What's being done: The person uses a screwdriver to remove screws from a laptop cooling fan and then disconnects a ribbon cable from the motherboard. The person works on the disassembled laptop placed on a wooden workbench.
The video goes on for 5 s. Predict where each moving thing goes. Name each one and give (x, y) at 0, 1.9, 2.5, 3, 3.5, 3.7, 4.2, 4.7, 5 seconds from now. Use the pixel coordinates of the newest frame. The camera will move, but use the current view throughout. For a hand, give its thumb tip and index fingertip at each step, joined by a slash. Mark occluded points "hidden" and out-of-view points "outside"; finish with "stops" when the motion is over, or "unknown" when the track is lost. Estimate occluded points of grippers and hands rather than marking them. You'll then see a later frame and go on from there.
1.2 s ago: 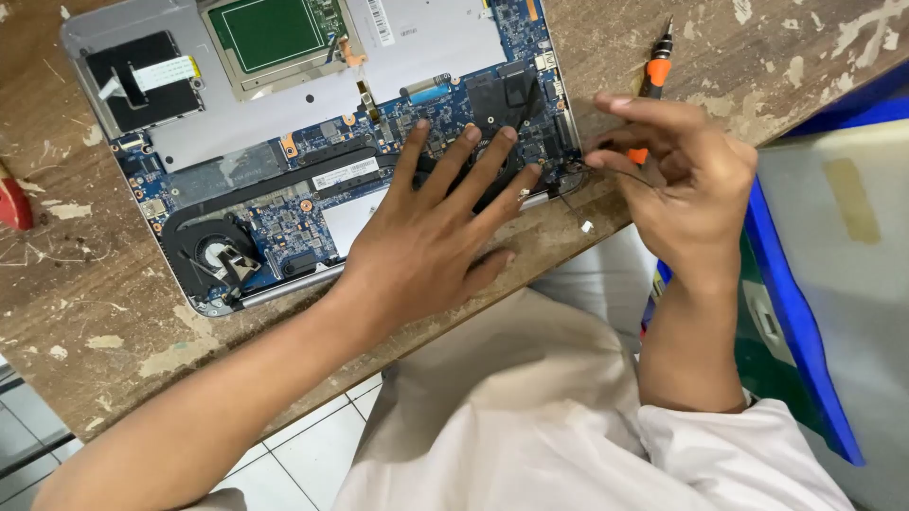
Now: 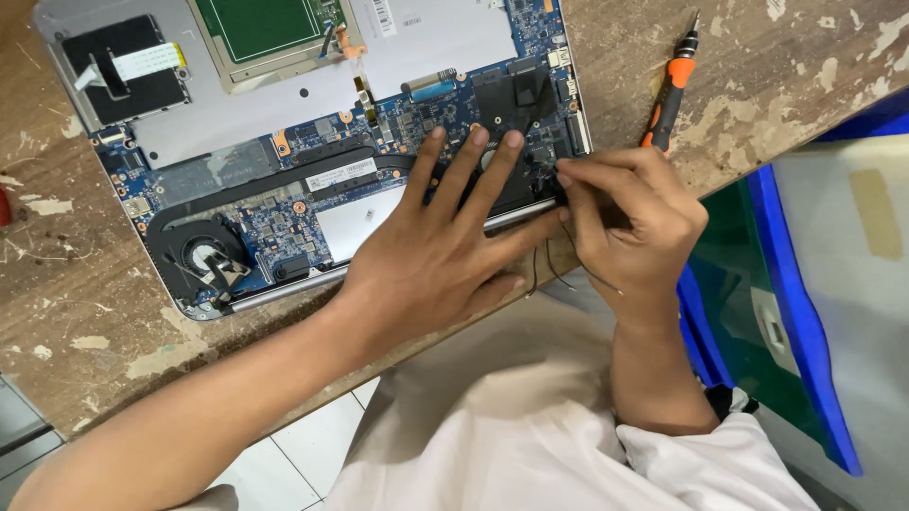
orange and black screwdriver: (672, 94) hidden (218, 276) (237, 265) (303, 320) (368, 309) (585, 312) (771, 164) (655, 148)
left hand: (526, 278)/(563, 209) (96, 306)/(61, 301) (66, 242)/(53, 233) (49, 271)/(35, 273) (198, 347)/(177, 333) (278, 321)/(255, 310) (422, 337)/(400, 274) (574, 290)/(555, 205) (576, 305)/(566, 205)

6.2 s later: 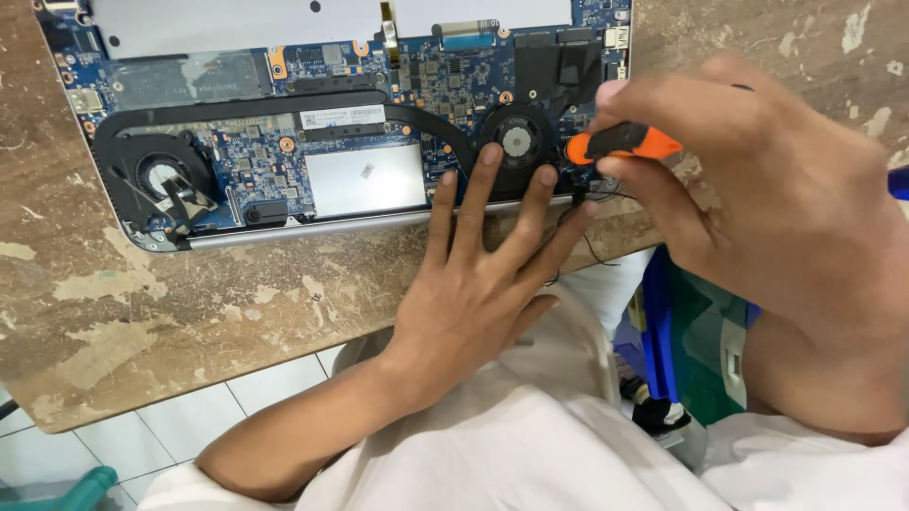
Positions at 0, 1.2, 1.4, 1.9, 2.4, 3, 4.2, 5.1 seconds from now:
orange and black screwdriver: (625, 142) (617, 143) (610, 128) (631, 131) (660, 130) (623, 128) (630, 157) (823, 136)
left hand: (557, 302)/(593, 209) (556, 290)/(594, 213) (529, 306)/(568, 205) (594, 185)/(629, 62) (673, 145)/(786, 54) (656, 160)/(781, 64) (634, 215)/(655, 115) (451, 297)/(445, 217)
right hand: (614, 159)/(618, 99) (582, 153)/(620, 91) (548, 160)/(620, 108) (558, 172)/(681, 110) (611, 179)/(693, 120) (598, 148)/(595, 92) (557, 199)/(661, 107) (787, 148)/(831, 127)

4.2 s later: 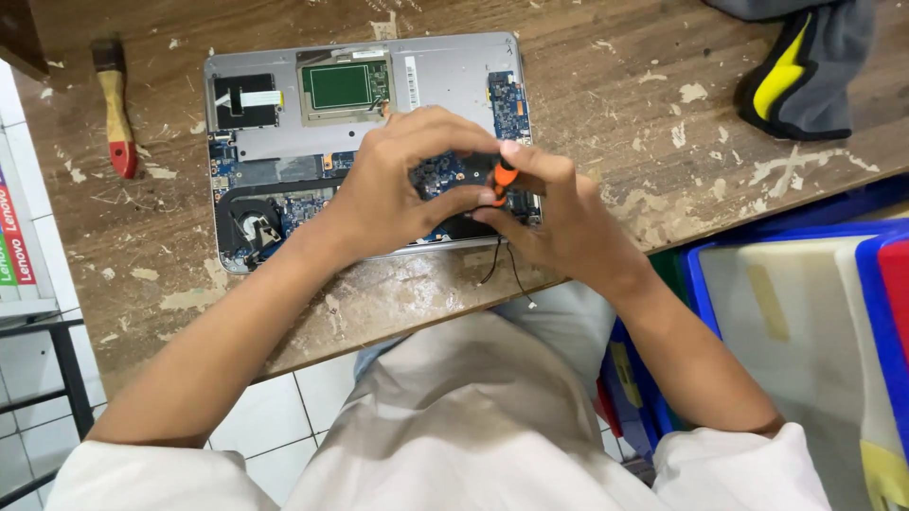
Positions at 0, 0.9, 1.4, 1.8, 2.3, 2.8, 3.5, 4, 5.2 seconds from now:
orange and black screwdriver: (503, 179) (635, 178) (447, 229) (325, 247) (300, 257) (322, 240) (413, 249) (437, 259) (394, 158)
left hand: (496, 196)/(499, 152) (416, 272)/(408, 213) (147, 254)/(126, 239) (145, 201)/(131, 194) (137, 203)/(121, 200) (152, 225)/(150, 230) (275, 281)/(271, 263) (279, 279)/(273, 261) (310, 244)/(238, 202)
right hand: (484, 220)/(515, 155) (614, 185)/(643, 175) (420, 219)/(439, 224) (332, 263)/(316, 199) (307, 266)/(293, 215) (339, 256)/(310, 188) (404, 257)/(405, 204) (429, 273)/(428, 227) (402, 160)/(406, 177)

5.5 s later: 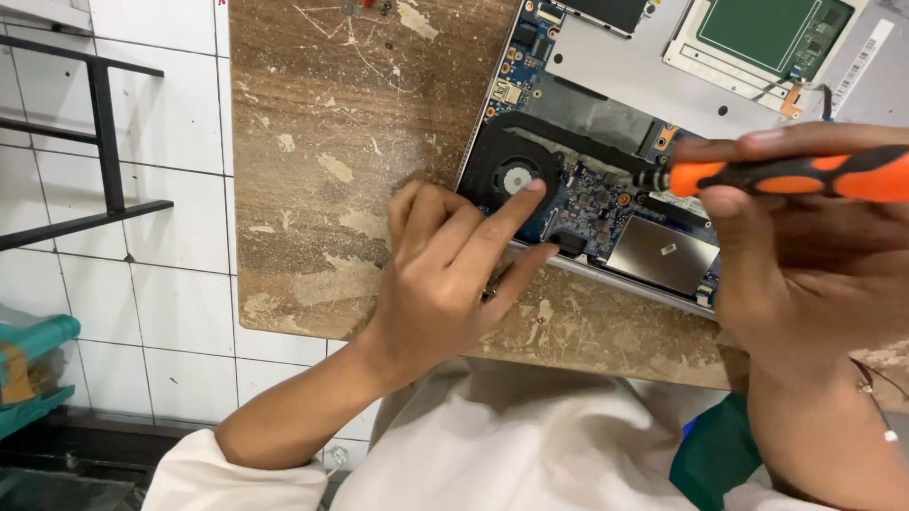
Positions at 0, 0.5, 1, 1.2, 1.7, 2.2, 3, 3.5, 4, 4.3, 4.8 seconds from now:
orange and black screwdriver: (781, 176) (729, 138) (695, 131) (659, 162) (640, 135) (631, 148) (628, 134) (627, 153) (621, 126) (636, 118) (635, 145)
left hand: (553, 246)/(532, 189) (500, 239)/(544, 176) (503, 239)/(549, 174) (505, 240)/(547, 173) (514, 243)/(547, 170) (528, 242)/(548, 166) (519, 247)/(548, 172) (529, 252)/(547, 170) (529, 255)/(546, 171) (533, 257)/(548, 168) (536, 260)/(549, 170)
right hand: (724, 175)/(749, 160) (636, 138)/(698, 116) (624, 135)/(766, 93) (612, 182)/(591, 131) (617, 160)/(581, 120) (571, 169)/(686, 132) (597, 180)/(699, 112) (573, 180)/(682, 140) (579, 192)/(693, 106) (577, 187)/(724, 92) (578, 173)/(693, 127)

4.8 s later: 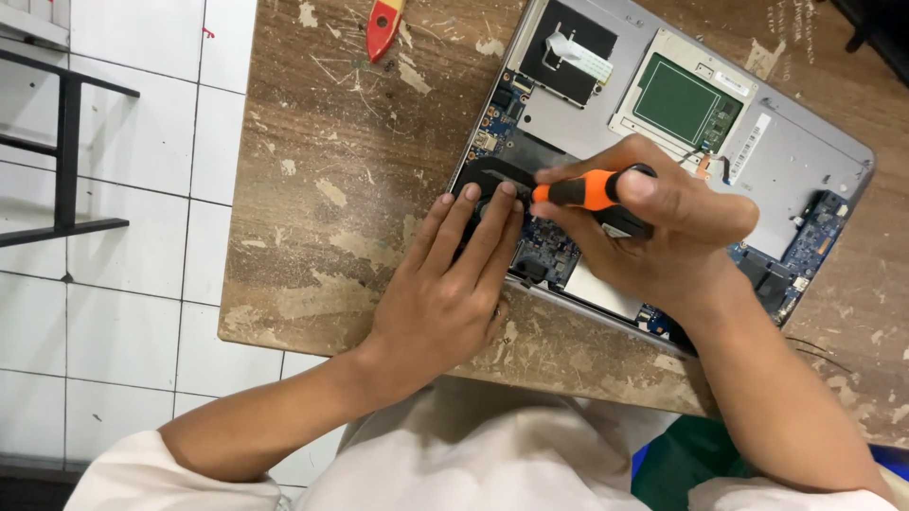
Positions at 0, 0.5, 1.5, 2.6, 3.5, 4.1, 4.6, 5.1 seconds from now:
orange and black screwdriver: (585, 190) (567, 186) (594, 249) (588, 284) (586, 263) (595, 268) (593, 259) (604, 257)
left hand: (504, 287)/(518, 209) (498, 293)/(515, 210) (567, 324)/(540, 265) (569, 332)/(541, 275) (574, 338)/(544, 273) (572, 333)/(556, 279) (572, 332)/(554, 276) (570, 358)/(530, 360)
right hand: (542, 210)/(622, 178) (531, 242)/(593, 175) (563, 266)/(615, 252) (575, 284)/(617, 298) (565, 268)/(609, 271) (575, 282)/(630, 277) (556, 270)/(617, 262) (564, 275)/(645, 272)

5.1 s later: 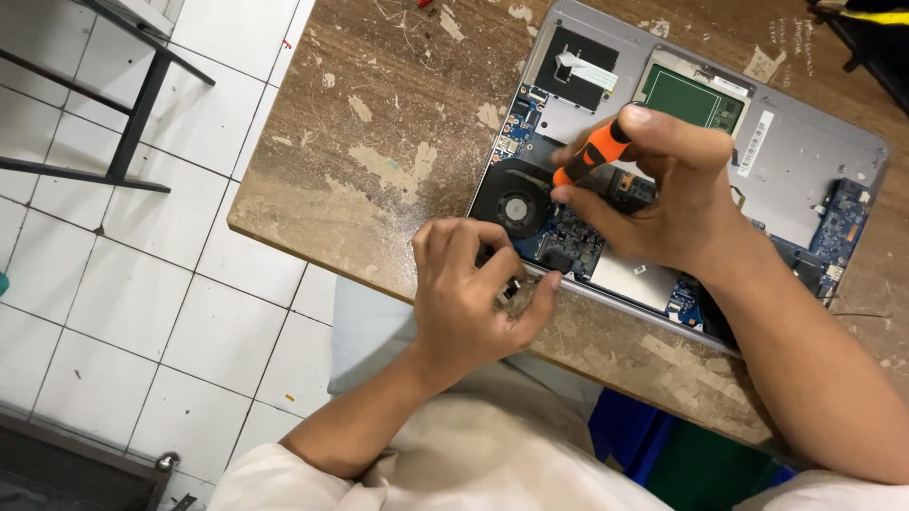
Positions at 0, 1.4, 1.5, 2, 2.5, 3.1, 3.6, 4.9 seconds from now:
orange and black screwdriver: (596, 149) (576, 121) (572, 128) (560, 131) (532, 150) (533, 134) (642, 116) (607, 148)
left hand: (554, 272)/(515, 281) (546, 246)/(533, 211) (546, 248)/(534, 211) (549, 247)/(532, 207) (553, 248)/(531, 207) (551, 252)/(530, 209) (560, 254)/(539, 240) (469, 273)/(462, 267)
right hand: (560, 192)/(629, 133) (555, 144)/(613, 76) (553, 144)/(606, 96) (536, 157)/(587, 99) (530, 183)/(538, 135) (524, 164)/(541, 104) (589, 148)/(692, 63) (568, 185)/(645, 115)

